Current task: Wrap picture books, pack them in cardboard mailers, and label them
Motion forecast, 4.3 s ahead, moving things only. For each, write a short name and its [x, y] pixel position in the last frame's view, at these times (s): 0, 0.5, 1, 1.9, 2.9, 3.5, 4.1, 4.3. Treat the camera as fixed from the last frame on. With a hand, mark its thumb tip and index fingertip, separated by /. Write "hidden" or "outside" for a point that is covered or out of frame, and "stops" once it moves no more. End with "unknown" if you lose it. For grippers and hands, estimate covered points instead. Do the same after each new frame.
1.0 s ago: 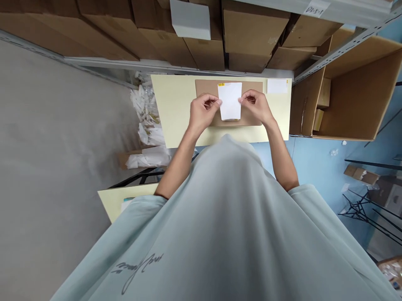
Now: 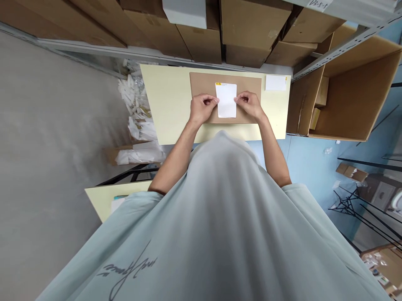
left hand: [218, 100]/[215, 102] [217, 101]/[215, 103] [218, 105]/[217, 103] [219, 107]/[216, 107] [217, 101]/[219, 102] [219, 100]/[219, 101] [227, 104]/[216, 86] [224, 84]/[212, 74]
right hand: [229, 97]/[236, 101] [228, 97]/[236, 101] [229, 97]/[236, 101] [228, 105]/[236, 106] [232, 93]/[236, 101] [233, 95]/[236, 101] [223, 105]/[233, 101] [232, 84]/[237, 91]

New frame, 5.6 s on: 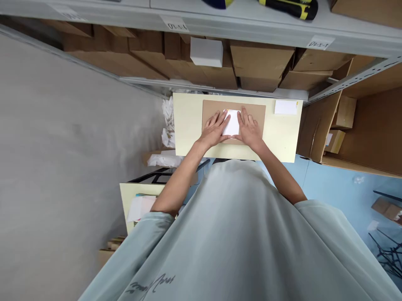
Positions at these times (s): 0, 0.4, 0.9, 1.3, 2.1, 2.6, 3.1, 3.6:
white shipping label: [232, 122] [231, 125] [240, 126] [279, 145] hidden hidden hidden hidden
sealed brown cardboard mailer box: [233, 122] [232, 125] [239, 137] [279, 152] outside [356, 123] [349, 105] [349, 114]
left hand: [233, 137]/[230, 115] [221, 135]/[208, 116] unknown
right hand: [227, 136]/[235, 113] [247, 138]/[258, 124] [256, 158]/[265, 141] [292, 194]/[307, 173] unknown

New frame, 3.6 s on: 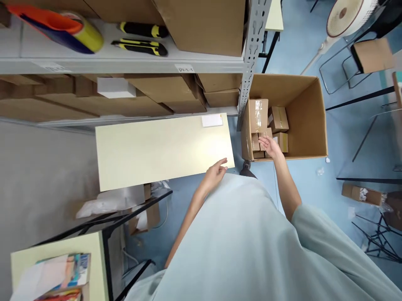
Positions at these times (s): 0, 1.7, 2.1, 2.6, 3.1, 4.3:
left hand: [226, 166]/[228, 158] [276, 128]/[276, 122] [273, 127]/[272, 121] [222, 162]/[216, 147] outside outside

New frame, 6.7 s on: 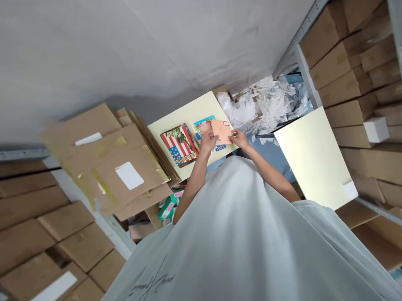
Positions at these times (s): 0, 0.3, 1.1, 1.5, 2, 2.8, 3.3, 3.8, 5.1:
small peach picture book: [222, 132] [274, 141] [364, 171] [371, 174] [384, 158] [383, 150] [398, 158] [393, 166] [369, 158]
left hand: [224, 134]/[222, 131] [267, 145]/[267, 137] [356, 176]/[353, 171] [367, 169]/[353, 162] [384, 161]/[365, 155] [384, 146]/[361, 143] [385, 160]/[382, 155] [383, 157]/[374, 155] [374, 142]/[350, 147]
right hand: [229, 137]/[231, 134] [277, 152]/[280, 149] [360, 175]/[348, 168] [383, 184]/[362, 178] [388, 170]/[377, 162] [390, 159]/[372, 153] [399, 164]/[373, 157] [401, 176]/[383, 171] [386, 167]/[358, 163]

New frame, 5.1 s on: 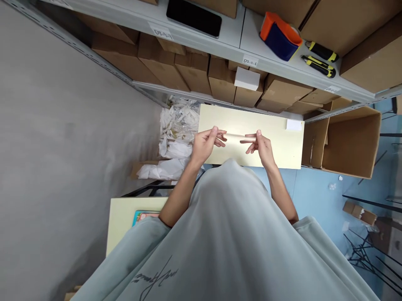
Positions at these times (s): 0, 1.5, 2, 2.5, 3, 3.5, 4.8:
small peach picture book: [237, 137] [211, 118] stops
translucent white wrapping sheet: hidden [157, 166] [163, 166] [162, 167] [198, 138] [241, 144] [245, 138]
left hand: [221, 128]/[225, 135] [163, 168]/[160, 168] [167, 169]/[165, 171] [157, 173]/[159, 174] [182, 133]/[188, 134] [242, 135]/[244, 134] [238, 138]/[236, 138]
right hand: [253, 131]/[245, 139] [163, 164]/[166, 161] unknown

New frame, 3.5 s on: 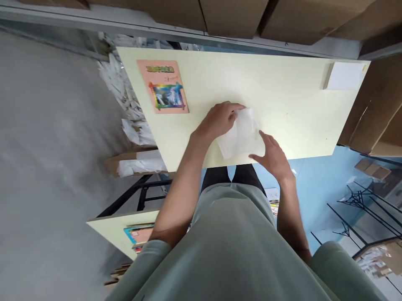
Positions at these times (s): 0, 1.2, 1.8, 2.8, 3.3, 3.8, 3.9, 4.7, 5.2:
translucent white wrapping sheet: [241, 134] [250, 132] [241, 120] [249, 118] [250, 118] [251, 115] stops
left hand: [239, 115]/[243, 111] [231, 133]/[228, 129] [229, 120]/[219, 103] [236, 122]/[237, 115] [236, 123]/[238, 116] [243, 111]/[238, 101] [248, 102]/[240, 87] [235, 135]/[235, 129] [227, 127]/[230, 121]
right hand: [250, 154]/[254, 131] [261, 126]/[258, 131] [254, 118]/[253, 110] [261, 124]/[261, 113] [263, 124]/[269, 109] [269, 128]/[267, 129] [269, 129]/[266, 130] [265, 90]/[260, 92] [247, 117]/[241, 111]

